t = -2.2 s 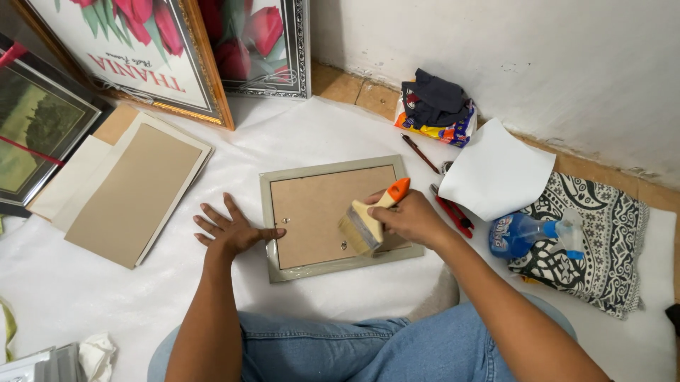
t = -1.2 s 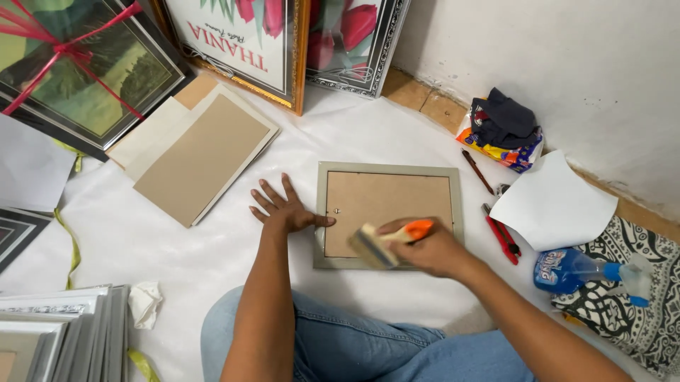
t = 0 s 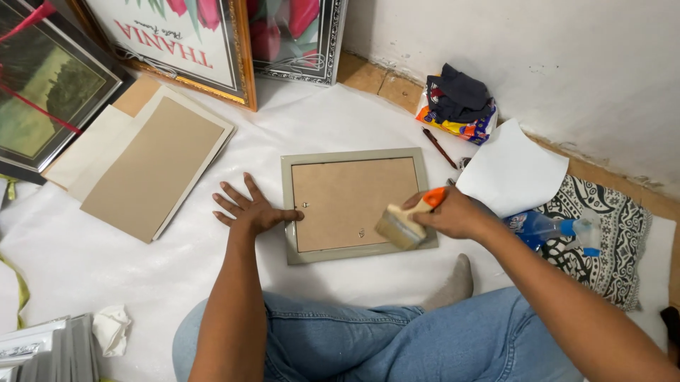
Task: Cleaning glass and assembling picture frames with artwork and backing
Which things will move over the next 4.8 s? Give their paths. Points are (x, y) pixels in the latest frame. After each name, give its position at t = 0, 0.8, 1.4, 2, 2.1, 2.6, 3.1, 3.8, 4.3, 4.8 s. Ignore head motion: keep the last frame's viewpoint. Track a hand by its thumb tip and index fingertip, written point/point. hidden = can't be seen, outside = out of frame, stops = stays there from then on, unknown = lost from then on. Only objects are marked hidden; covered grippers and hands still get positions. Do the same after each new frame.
wooden paintbrush with orange tip: (408, 220) (430, 195) (445, 163) (445, 175) (437, 176) (425, 161) (355, 218) (300, 172) (408, 185) (475, 172)
right hand: (422, 218)/(412, 205) (437, 194)/(431, 178) (448, 164)/(444, 154) (443, 170)/(443, 172) (437, 168)/(439, 171) (427, 171)/(417, 158) (355, 230)/(352, 219) (298, 177)/(297, 165) (410, 192)/(406, 177) (479, 159)/(478, 163)

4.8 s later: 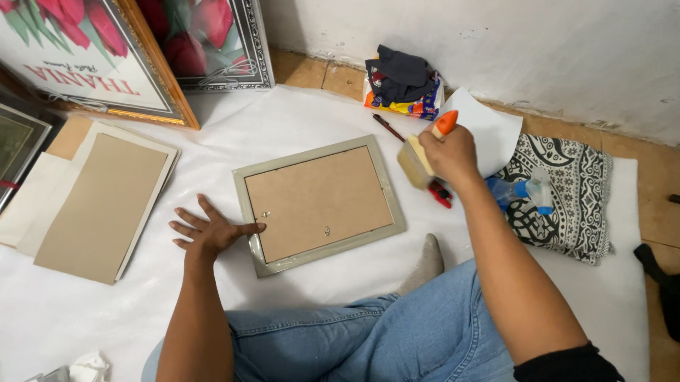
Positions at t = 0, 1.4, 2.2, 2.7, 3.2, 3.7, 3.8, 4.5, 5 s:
wooden paintbrush with orange tip: (424, 152) (420, 188) stops
dark grey cloth: (401, 74) (397, 75) (453, 83) (340, 183) (330, 180) (329, 175) (320, 182) (325, 197) (304, 204)
left hand: (267, 222)/(200, 196) (266, 222)/(198, 195) (265, 208)/(193, 189) (289, 191)/(311, 178) (349, 210)/(329, 183) (313, 182)/(311, 194) (298, 176)/(295, 186) (300, 181)/(298, 179) (274, 178)/(293, 199)
right hand: (425, 138)/(426, 142) (413, 91)/(406, 81) (467, 95)/(476, 73) (363, 173)/(350, 159) (341, 150)/(350, 141) (340, 154)/(339, 153) (342, 171)/(341, 176) (336, 169)/(335, 168) (319, 196)/(324, 194)

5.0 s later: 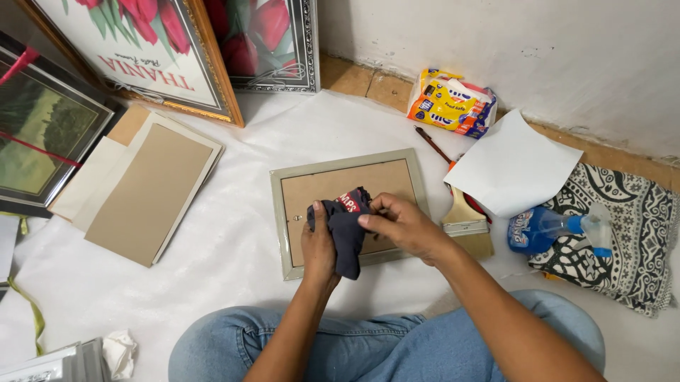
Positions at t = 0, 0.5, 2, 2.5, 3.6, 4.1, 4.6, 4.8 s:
dark grey cloth: (344, 226) (364, 215) (364, 224) (383, 215) (336, 282) (410, 238) (325, 222) (295, 203)
left hand: (318, 196)/(333, 218) (336, 203)/(343, 202) (372, 217)/(356, 199) (333, 238)/(310, 195) (289, 225)/(271, 215) stops
right hand: (361, 220)/(366, 217) (377, 190)/(375, 193) (368, 205)/(368, 210) (379, 203)/(383, 199) (348, 302)/(333, 276) (406, 244)/(406, 220) (326, 232)/(318, 213) (296, 214)/(288, 190)

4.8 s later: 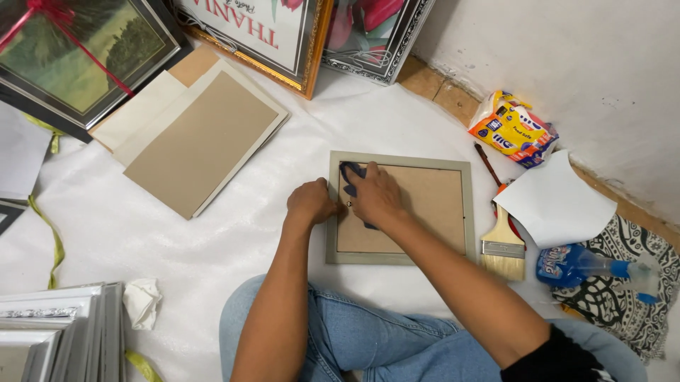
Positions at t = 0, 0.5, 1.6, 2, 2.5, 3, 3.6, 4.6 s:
dark grey cloth: (354, 186) (419, 197) (479, 257) (471, 190) (438, 196) (350, 251) (426, 272) (449, 204)
right hand: (353, 196)/(349, 171) (423, 200)/(415, 188) (475, 258)/(472, 247) (473, 193)/(471, 174) (431, 205)/(440, 184) (352, 260)/(346, 239) (431, 287)/(419, 267) (445, 209)/(453, 193)

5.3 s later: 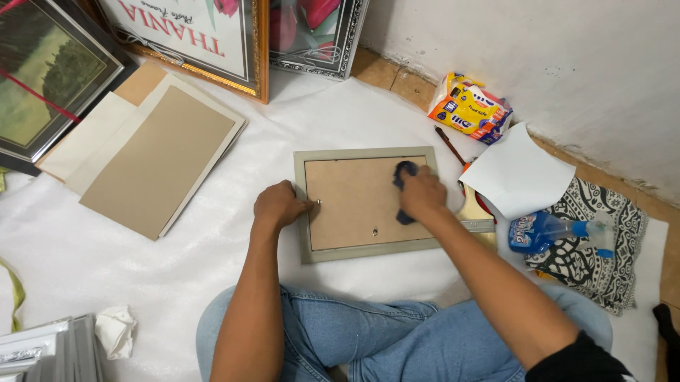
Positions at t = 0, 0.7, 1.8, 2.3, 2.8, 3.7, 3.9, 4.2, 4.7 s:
wooden paintbrush with orange tip: (474, 211) (474, 211) (474, 211) (474, 211) (478, 222) (404, 212) (359, 240) (461, 205) (377, 219)
dark grey cloth: (405, 186) (384, 204) (376, 184) (418, 171) (463, 148) stops
left hand: (310, 208)/(294, 201) (310, 209)/(292, 197) (315, 194)/(295, 194) (312, 186)/(291, 203) (298, 179)/(279, 197) (305, 192)/(287, 194) stops
right hand: (403, 189)/(404, 174) (387, 215)/(385, 190) (376, 203)/(373, 177) (414, 175)/(413, 158) (466, 203)/(483, 206) (402, 213)/(397, 197) (358, 248)/(354, 228) (456, 208)/(460, 197) (378, 224)/(377, 209)

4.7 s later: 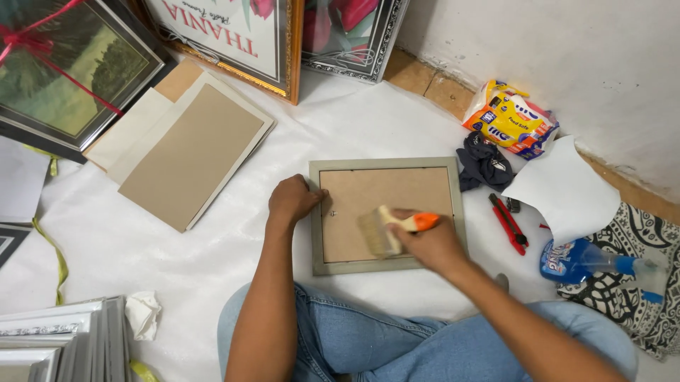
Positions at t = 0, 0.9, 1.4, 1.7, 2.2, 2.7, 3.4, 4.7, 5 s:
wooden paintbrush with orange tip: (393, 228) (470, 174) (401, 218) (391, 216) (447, 193) (463, 173) (386, 213) (444, 221) (453, 216)
left hand: (323, 195)/(307, 194) (325, 196)/(309, 196) (328, 184)/(307, 197) (327, 181)/(307, 198) (328, 181)/(307, 197) (325, 181)/(305, 195) (326, 183)/(307, 198) (312, 173)/(304, 201) (315, 173)/(304, 198)
right hand: (393, 234)/(393, 218) (461, 181)/(466, 166) (401, 221)/(398, 206) (396, 222)/(389, 206) (440, 197)/(441, 185) (460, 174)/(461, 161) (386, 223)/(384, 208) (448, 222)/(445, 213) (455, 209)/(453, 204)

